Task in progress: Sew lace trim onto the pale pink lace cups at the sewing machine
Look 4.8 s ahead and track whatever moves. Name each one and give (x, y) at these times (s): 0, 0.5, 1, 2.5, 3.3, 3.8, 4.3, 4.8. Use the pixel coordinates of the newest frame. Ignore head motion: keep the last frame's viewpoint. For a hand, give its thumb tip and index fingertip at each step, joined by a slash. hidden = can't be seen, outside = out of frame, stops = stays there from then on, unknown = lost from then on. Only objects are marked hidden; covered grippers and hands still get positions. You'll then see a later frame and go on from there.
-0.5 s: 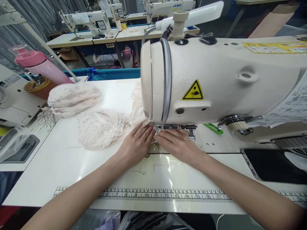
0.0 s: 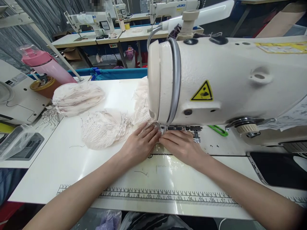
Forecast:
pale pink lace cup: (153, 129) (152, 127) (153, 127) (151, 125) (151, 124) (150, 125) (148, 123) (146, 122)
left hand: (156, 141)/(161, 133) (157, 140)/(161, 132) (158, 141)/(163, 132) (158, 140)/(161, 131) (158, 140)/(161, 132) (159, 140)/(162, 130) (160, 136)/(156, 124) (95, 132)/(102, 120)
right hand: (170, 139)/(162, 141) (170, 138)/(162, 139) (170, 134)/(163, 135) (170, 139)/(164, 131) (168, 138)/(165, 130) (169, 139)/(163, 130) (170, 138)/(170, 137) (169, 151)/(166, 148)

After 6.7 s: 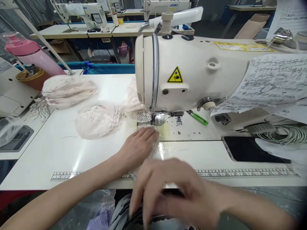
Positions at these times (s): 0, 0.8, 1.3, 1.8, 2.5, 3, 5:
pale pink lace cup: (146, 152) (143, 141) (143, 139) (143, 139) (145, 130) (148, 127) (147, 125)
left hand: (152, 142)/(158, 135) (150, 132)/(155, 124) (150, 131)/(155, 123) (150, 130)/(155, 123) (147, 153)/(145, 142) (146, 133)/(149, 129) (149, 130)/(155, 122)

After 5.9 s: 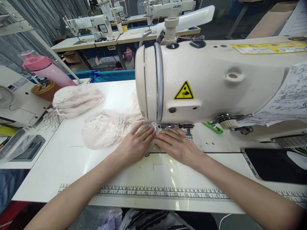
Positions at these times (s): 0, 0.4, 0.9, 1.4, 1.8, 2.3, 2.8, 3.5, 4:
pale pink lace cup: (149, 130) (148, 129) (148, 128) (147, 127) (147, 128) (148, 127) (150, 134) (150, 138) (148, 139)
left hand: (151, 142)/(158, 133) (154, 143)/(158, 132) (154, 143)/(157, 132) (155, 143)/(159, 131) (154, 141)/(160, 135) (150, 135)/(154, 138) (151, 143)/(150, 147) (151, 147)/(159, 132) (143, 143)/(157, 132)
right hand: (164, 140)/(159, 142) (165, 140)/(160, 142) (164, 138)/(163, 137) (168, 133)/(165, 132) (169, 132)/(165, 134) (170, 135)/(164, 137) (162, 145)/(161, 145) (162, 149)/(159, 153) (159, 150)/(156, 153)

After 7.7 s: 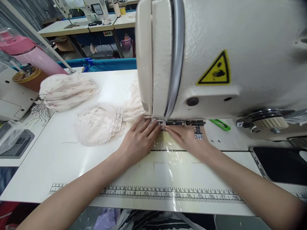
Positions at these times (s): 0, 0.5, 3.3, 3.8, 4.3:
pale pink lace cup: (146, 120) (143, 118) (143, 115) stops
pale pink lace cup: (98, 125) (98, 125) (103, 125) (101, 127) (49, 147)
left hand: (155, 137)/(161, 126) (152, 135)/(160, 127) (107, 129)/(108, 130) (83, 121)/(88, 123) (71, 127)/(69, 129)

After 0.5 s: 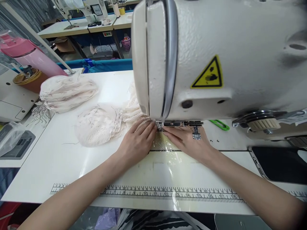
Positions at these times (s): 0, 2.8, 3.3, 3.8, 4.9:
pale pink lace cup: (98, 125) (103, 126) (101, 128) (51, 147) (156, 151)
left hand: (152, 136)/(160, 127) (107, 130)/(108, 131) (84, 123)/(88, 124) (71, 130)/(69, 132) (164, 145)/(166, 131)

